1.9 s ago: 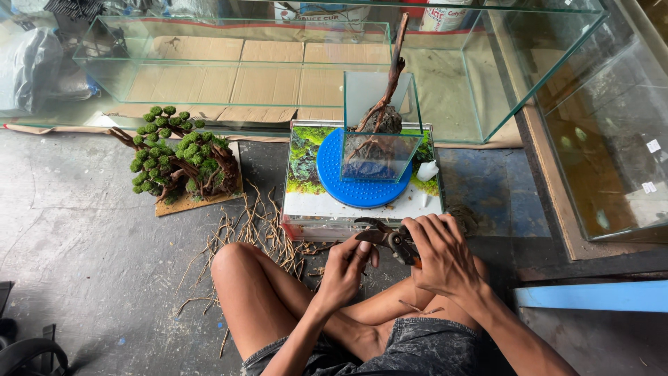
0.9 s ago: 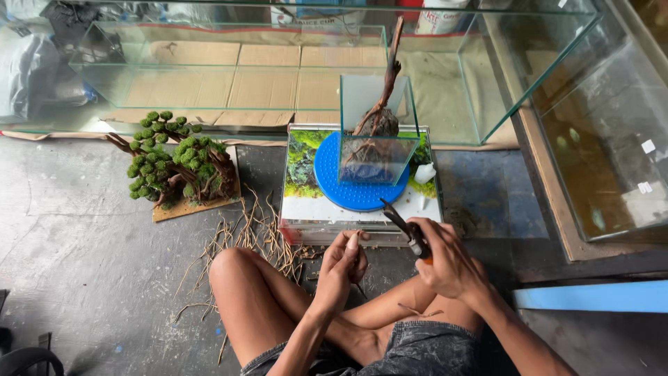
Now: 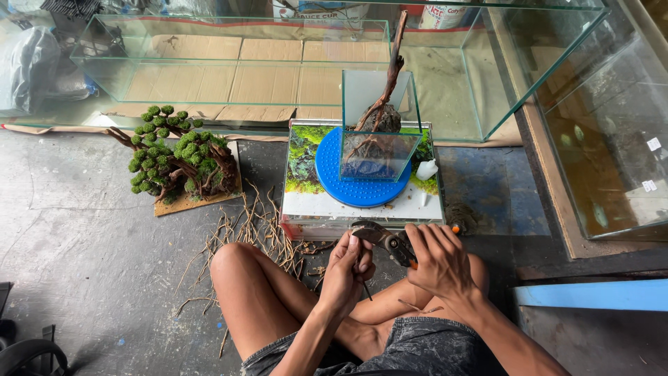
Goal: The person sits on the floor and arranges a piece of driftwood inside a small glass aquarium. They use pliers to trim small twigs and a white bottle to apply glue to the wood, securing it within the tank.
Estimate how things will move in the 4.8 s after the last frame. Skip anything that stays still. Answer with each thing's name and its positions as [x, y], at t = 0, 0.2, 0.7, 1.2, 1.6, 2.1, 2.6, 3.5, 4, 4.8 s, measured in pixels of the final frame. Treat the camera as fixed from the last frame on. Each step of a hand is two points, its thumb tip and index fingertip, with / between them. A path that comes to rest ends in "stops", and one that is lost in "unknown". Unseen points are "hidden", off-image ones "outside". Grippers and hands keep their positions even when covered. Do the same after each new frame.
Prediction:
orange-handled pruning shears: [397, 244] [393, 242] [397, 250] [398, 243] [398, 245] [398, 241] [405, 245] [387, 259] [387, 257] [407, 256]
small thin brown twig: [363, 280] [359, 248] [356, 229] [365, 287] [367, 284] [358, 268] [367, 268] [350, 248] [349, 246] [361, 263]
left hand: [357, 235]/[368, 248] [355, 232]/[366, 243] [354, 234]/[357, 245] [355, 237]/[364, 246] [354, 236]/[367, 243] [356, 234]/[359, 246] [363, 236]/[372, 248] [360, 233]/[355, 253] [360, 230]/[355, 250] [362, 241]/[369, 253]
right hand: [421, 255]/[409, 228] [419, 252]/[406, 235] [406, 268]/[386, 236] [422, 255]/[409, 226] [423, 253]/[413, 241] [411, 257]/[401, 226] [417, 259]/[408, 234] [384, 274]/[372, 264] [381, 270]/[378, 264] [414, 275]/[396, 236]

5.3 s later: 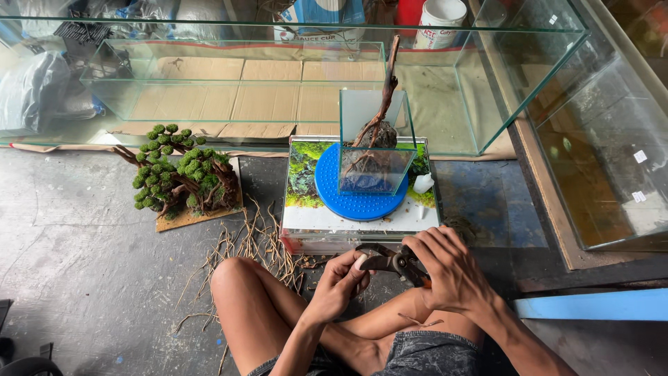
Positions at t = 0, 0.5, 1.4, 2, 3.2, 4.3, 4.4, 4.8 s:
orange-handled pruning shears: [403, 264] [401, 269] [398, 267] [391, 263] [360, 271] [369, 265] stops
small thin brown twig: [358, 282] [358, 282] [359, 273] [353, 261] [357, 156] hidden hidden hidden
left hand: [364, 262]/[371, 275] [363, 265]/[369, 279] [361, 257]/[366, 274] [354, 249]/[361, 266] [366, 124]/[369, 122] [353, 115]/[354, 126] stops
right hand: [417, 279]/[407, 245] [413, 279]/[410, 253] [413, 280]/[399, 242] [404, 277]/[393, 242] [361, 273]/[363, 274] [377, 273]/[381, 265] stops

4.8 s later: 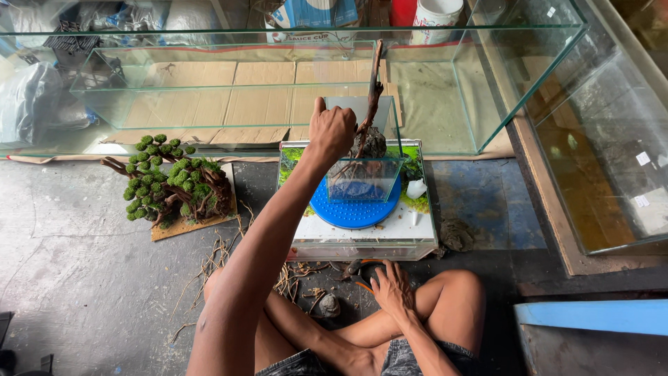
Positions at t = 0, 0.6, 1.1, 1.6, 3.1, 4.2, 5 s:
left hand: [343, 121]/[342, 135] [340, 130]/[345, 138] [341, 132]/[344, 137] [339, 135]/[340, 142] stops

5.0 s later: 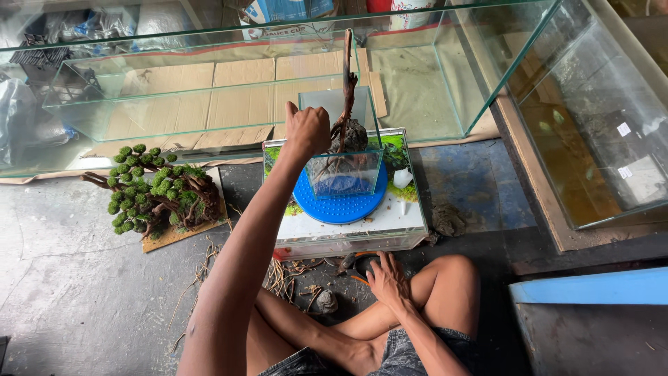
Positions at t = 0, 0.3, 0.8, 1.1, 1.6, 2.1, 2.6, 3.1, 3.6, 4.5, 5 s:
left hand: [318, 131]/[320, 137] [318, 132]/[321, 137] [318, 132]/[321, 137] [319, 131]/[321, 137] [319, 131]/[322, 138] [319, 130]/[322, 137] [320, 131]/[322, 137] [320, 130]/[321, 137] [321, 133]/[322, 138] [293, 286]/[292, 285] [298, 290]/[297, 300]
right hand: [368, 272]/[373, 264] [368, 273]/[372, 263] [368, 272]/[373, 264] [368, 272]/[373, 264] [368, 272]/[373, 265] [369, 272]/[373, 264] [369, 273]/[373, 265] [369, 273]/[373, 265] [369, 273]/[373, 265] [370, 271]/[373, 262] [412, 203]/[421, 198]

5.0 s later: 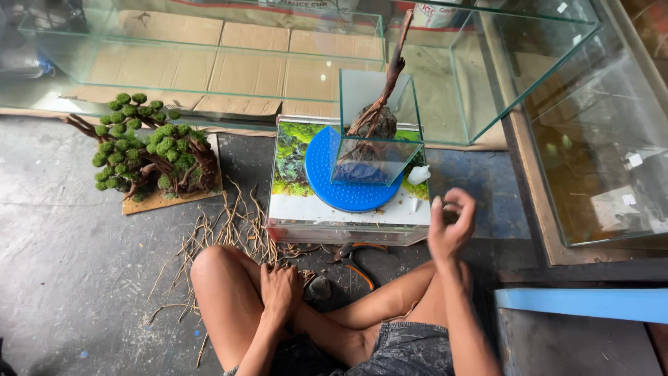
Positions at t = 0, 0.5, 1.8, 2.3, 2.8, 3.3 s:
small white glue bottle: [419, 175] [420, 174] [401, 106] [396, 106] [401, 107] [443, 105]
left hand: [298, 273]/[294, 283] [299, 274]/[297, 281] [297, 271]/[298, 280] [297, 271]/[298, 281] [298, 269]/[298, 278] [297, 165]/[295, 182]
right hand: [440, 200]/[450, 196] [415, 179]/[418, 171] [401, 114]/[408, 100] [396, 115]/[400, 100] [401, 114]/[407, 102] [441, 107]/[441, 100]

